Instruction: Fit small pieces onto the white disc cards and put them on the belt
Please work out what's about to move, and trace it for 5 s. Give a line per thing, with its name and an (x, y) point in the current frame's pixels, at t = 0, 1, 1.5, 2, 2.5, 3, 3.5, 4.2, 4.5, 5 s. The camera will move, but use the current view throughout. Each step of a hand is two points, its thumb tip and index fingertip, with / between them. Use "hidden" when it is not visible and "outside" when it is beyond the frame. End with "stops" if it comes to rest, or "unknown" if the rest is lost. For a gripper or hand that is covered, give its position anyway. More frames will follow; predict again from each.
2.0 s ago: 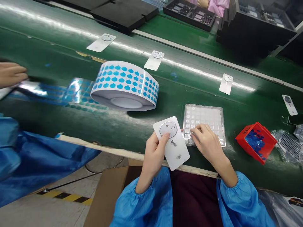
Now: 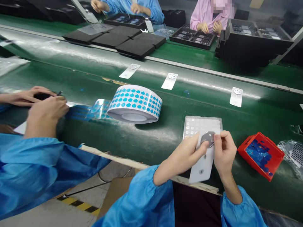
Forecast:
white disc card: (203, 157) (219, 88) stops
white disc card: (169, 81) (169, 81) (183, 109) (207, 161) (204, 166) (205, 168) (188, 156) (174, 154) (172, 154) (186, 157)
left hand: (208, 140)/(206, 147) (212, 76)/(207, 74) unknown
right hand: (215, 134)/(216, 140) (221, 138)/(218, 130) (224, 136)/(220, 129) (225, 143)/(221, 138) (219, 154)/(214, 154) (215, 157)/(211, 159) (259, 155)/(259, 154) (216, 141)/(212, 135) (198, 135)/(196, 136) (195, 147)/(197, 144)

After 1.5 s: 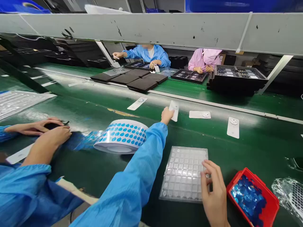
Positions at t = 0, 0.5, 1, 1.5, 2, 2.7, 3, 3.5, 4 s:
white disc card: (158, 157) (185, 214) outside outside (162, 206) (146, 199) (141, 200) (154, 206) (156, 207)
right hand: (205, 174)/(202, 165) (202, 186)/(196, 180) (195, 202)/(188, 202) (190, 205)/(185, 209) (244, 203)/(246, 200) (197, 180)/(195, 172) (183, 170)/(182, 171) (168, 191)/(173, 185) (167, 190)/(172, 188)

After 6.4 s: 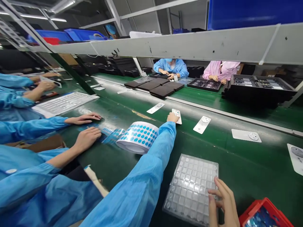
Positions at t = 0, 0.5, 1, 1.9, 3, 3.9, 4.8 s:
white disc card: (177, 116) outside outside outside (143, 201) (145, 209) (158, 225)
left hand: (185, 109)/(182, 109) (197, 226)/(202, 193) (186, 221)/(191, 219) (185, 223)/(195, 209) (153, 186)/(154, 181) (157, 192)/(159, 188) (169, 210)/(175, 201)
right hand: (215, 195)/(214, 181) (210, 197)/(206, 189) (202, 215)/(196, 218) (194, 226)/outside (175, 217)/(170, 212) (174, 208)/(172, 210) (176, 203)/(179, 201)

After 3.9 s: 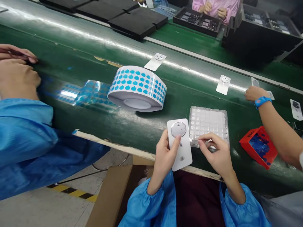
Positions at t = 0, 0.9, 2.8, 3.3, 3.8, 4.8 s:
white disc card: (180, 144) (197, 150) (226, 82) stops
white disc card: (155, 62) (155, 62) (181, 61) (216, 61) (233, 144) (213, 164)
left hand: (180, 135)/(178, 133) (196, 143)/(197, 138) (198, 64)/(193, 58) (210, 69)/(208, 76) (225, 136)/(214, 125) (215, 151)/(206, 162)
right hand: (200, 141)/(198, 142) (202, 138)/(202, 137) (228, 135)/(228, 126) (227, 132)/(227, 126) (244, 138)/(224, 136) (227, 146)/(224, 148)

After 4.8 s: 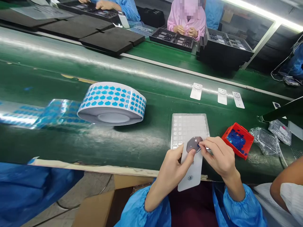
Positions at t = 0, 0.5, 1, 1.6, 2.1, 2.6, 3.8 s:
white disc card: (192, 163) (193, 162) (182, 152) (160, 144) (158, 149) (167, 151) (179, 152)
left hand: (193, 150)/(186, 163) (193, 151)/(187, 164) (182, 145)/(178, 156) (161, 138)/(159, 146) (157, 141)/(158, 146) (166, 142)/(168, 147) (179, 145)/(182, 147)
right hand: (203, 144)/(200, 146) (201, 147)/(198, 149) (230, 138)/(229, 136) (233, 140)/(237, 133) (183, 136)/(180, 136) (184, 136)/(185, 134) (184, 138)/(184, 139)

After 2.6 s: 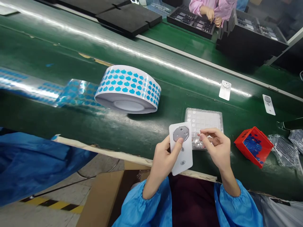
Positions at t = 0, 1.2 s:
white disc card: (181, 148) (194, 152)
left hand: (182, 138)/(181, 144) (194, 144)/(196, 145)

